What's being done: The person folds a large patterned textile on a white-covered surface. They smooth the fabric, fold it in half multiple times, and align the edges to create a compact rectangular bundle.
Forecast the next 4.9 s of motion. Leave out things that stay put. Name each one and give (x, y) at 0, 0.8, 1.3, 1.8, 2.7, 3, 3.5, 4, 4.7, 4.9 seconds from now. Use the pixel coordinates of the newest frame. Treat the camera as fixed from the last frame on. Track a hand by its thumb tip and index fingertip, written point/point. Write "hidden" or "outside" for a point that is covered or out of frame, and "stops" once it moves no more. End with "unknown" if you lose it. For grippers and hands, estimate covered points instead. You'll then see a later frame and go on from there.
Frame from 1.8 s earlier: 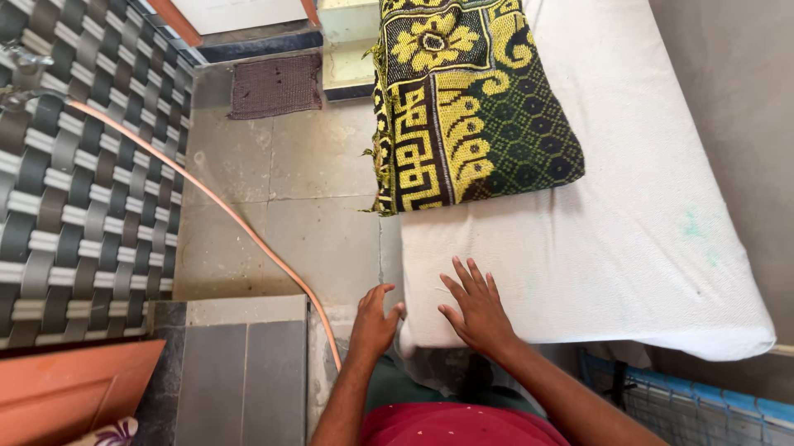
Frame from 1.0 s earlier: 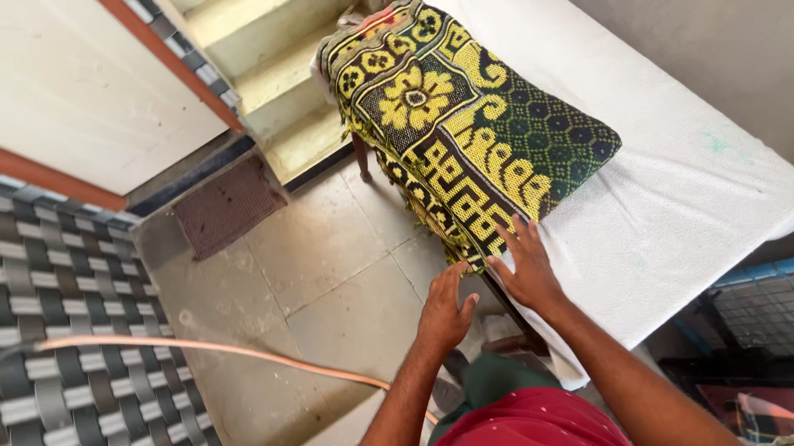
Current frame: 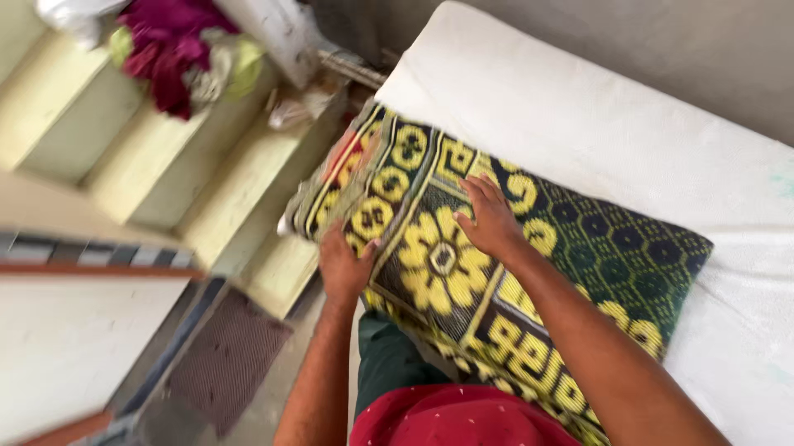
green and yellow patterned textile: (506, 275) (533, 322) (505, 322) (428, 276) (474, 260) (469, 256) (584, 253) (569, 260) (600, 267) (626, 270)
left hand: (380, 246)/(340, 223) (373, 217)/(362, 196) (389, 204)/(371, 176) (552, 258)/(571, 225) (549, 240)/(541, 224) (545, 236)/(541, 205) outside (558, 324)/(579, 295) (445, 227)/(450, 210) (491, 244)/(498, 224)
right hand: (458, 217)/(465, 181) (442, 142)/(451, 125) (573, 274)/(605, 259) (619, 304)/(659, 326) (506, 286)/(571, 250) (505, 341)/(555, 305) outside (644, 415)/(695, 403) (631, 383)/(653, 359) (510, 305)/(565, 265)

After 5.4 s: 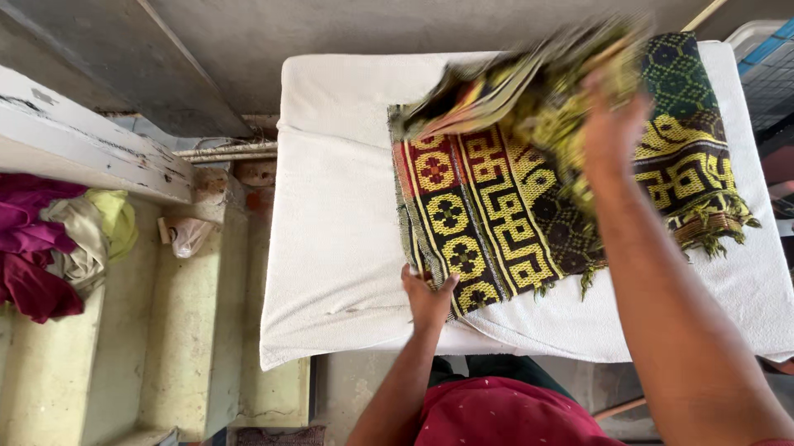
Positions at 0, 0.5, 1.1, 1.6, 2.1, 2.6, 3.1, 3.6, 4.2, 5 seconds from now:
left hand: (453, 276)/(411, 265) (446, 288)/(445, 273) (438, 285)/(427, 274) (437, 288)/(427, 269) (442, 284)/(419, 270) (452, 292)/(426, 270) (441, 303)/(433, 289) (462, 303)/(451, 296) (453, 291)/(455, 297) (439, 275)/(441, 278)
right hand: (586, 88)/(632, 83) (466, 293)/(449, 254) (538, 174)/(524, 152) (485, 293)/(460, 260) (492, 212)/(464, 195) (461, 296)/(448, 269) (464, 281)/(460, 270) (468, 283)/(462, 278) (474, 297)/(468, 283) (521, 157)/(521, 164)

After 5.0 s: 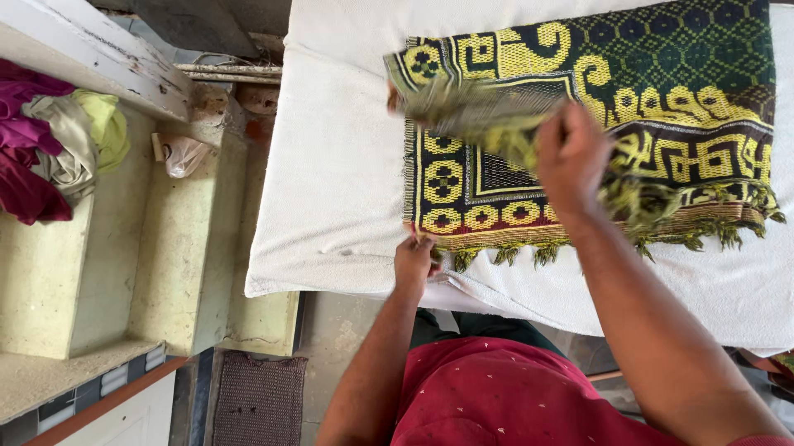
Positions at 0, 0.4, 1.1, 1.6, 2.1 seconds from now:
left hand: (433, 239)/(434, 243) (432, 255)/(434, 251) (421, 240)/(427, 243) (427, 237)/(424, 247) (423, 244)/(408, 238)
right hand: (542, 121)/(541, 129) (438, 249)/(433, 232) (449, 243)/(440, 230) (449, 248)/(440, 242) (488, 121)/(517, 68)

